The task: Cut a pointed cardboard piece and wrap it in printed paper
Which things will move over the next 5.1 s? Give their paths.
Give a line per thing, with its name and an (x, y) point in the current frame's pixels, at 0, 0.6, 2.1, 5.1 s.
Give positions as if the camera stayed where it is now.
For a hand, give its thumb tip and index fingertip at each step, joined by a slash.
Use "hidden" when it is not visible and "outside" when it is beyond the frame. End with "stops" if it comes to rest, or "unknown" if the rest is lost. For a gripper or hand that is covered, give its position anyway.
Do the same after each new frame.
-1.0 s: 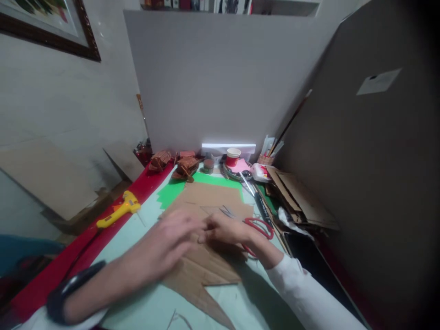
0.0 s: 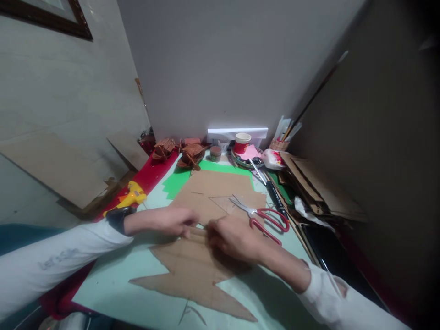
pointed cardboard cutout with red-and-white printed back: (195, 263) (193, 271) (221, 248) (259, 261)
left hand: (194, 239)/(199, 230) (193, 254)/(199, 241) (222, 233)/(211, 222) unknown
right hand: (209, 242)/(213, 238) (204, 249)/(206, 250) (243, 234)/(234, 221) (264, 291)/(276, 212)

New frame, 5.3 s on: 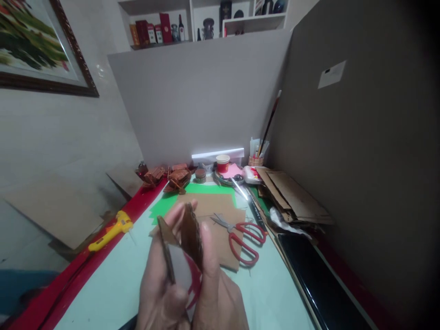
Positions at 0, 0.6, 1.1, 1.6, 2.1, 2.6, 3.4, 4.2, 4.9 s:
pointed cardboard cutout with red-and-white printed back: (183, 261) (165, 279) (162, 278) (169, 273) (168, 272) (172, 282) (179, 262) (187, 244) (174, 236)
left hand: (179, 274)/(176, 213) (136, 231)/(149, 200) (138, 223)/(157, 219) (140, 220)/(168, 227) (140, 213)/(122, 192) (166, 210)/(175, 210) (172, 205)/(176, 215) (172, 202)/(176, 200) (173, 215)/(173, 210)
right hand: (189, 276)/(209, 227) outside/(184, 239) (173, 309)/(173, 254) (179, 282)/(164, 274) (190, 294)/(189, 248) (193, 280)/(183, 265) (179, 262)/(182, 248) (207, 240)/(193, 225) (203, 233)/(187, 214)

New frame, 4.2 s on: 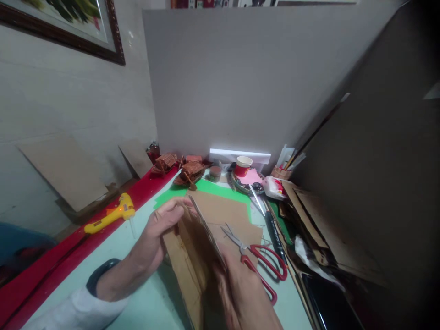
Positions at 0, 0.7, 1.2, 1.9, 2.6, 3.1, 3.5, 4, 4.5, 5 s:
pointed cardboard cutout with red-and-white printed back: (197, 266) (187, 263) (182, 286) (208, 303) (210, 325) (169, 309) outside outside outside outside
left hand: (186, 206)/(191, 204) (190, 231)/(189, 220) (197, 234)/(198, 236) (222, 267)/(219, 251) (214, 267)/(217, 271) (204, 253)/(208, 265) unknown
right hand: (221, 264)/(205, 240) (225, 265)/(214, 242) (219, 271)/(205, 274) (232, 279)/(226, 301) (223, 267)/(201, 261) outside/(214, 225) (224, 276)/(218, 270) (232, 310)/outside (226, 302)/outside (228, 310)/outside

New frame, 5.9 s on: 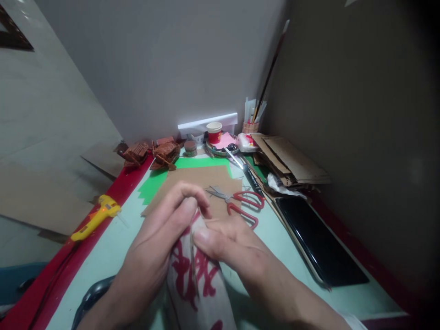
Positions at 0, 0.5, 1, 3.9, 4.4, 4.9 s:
pointed cardboard cutout with red-and-white printed back: (195, 280) (209, 288) (207, 272) hidden outside outside
yellow hot glue gun: (100, 215) (100, 215) (100, 215) (100, 215) (83, 211) (61, 204)
left hand: (199, 197)/(212, 215) (193, 188)/(203, 209) (198, 193)/(205, 213) unknown
right hand: (192, 223)/(213, 271) (203, 244)/(206, 263) (199, 257)/(203, 263) (145, 251)/(136, 250) unknown

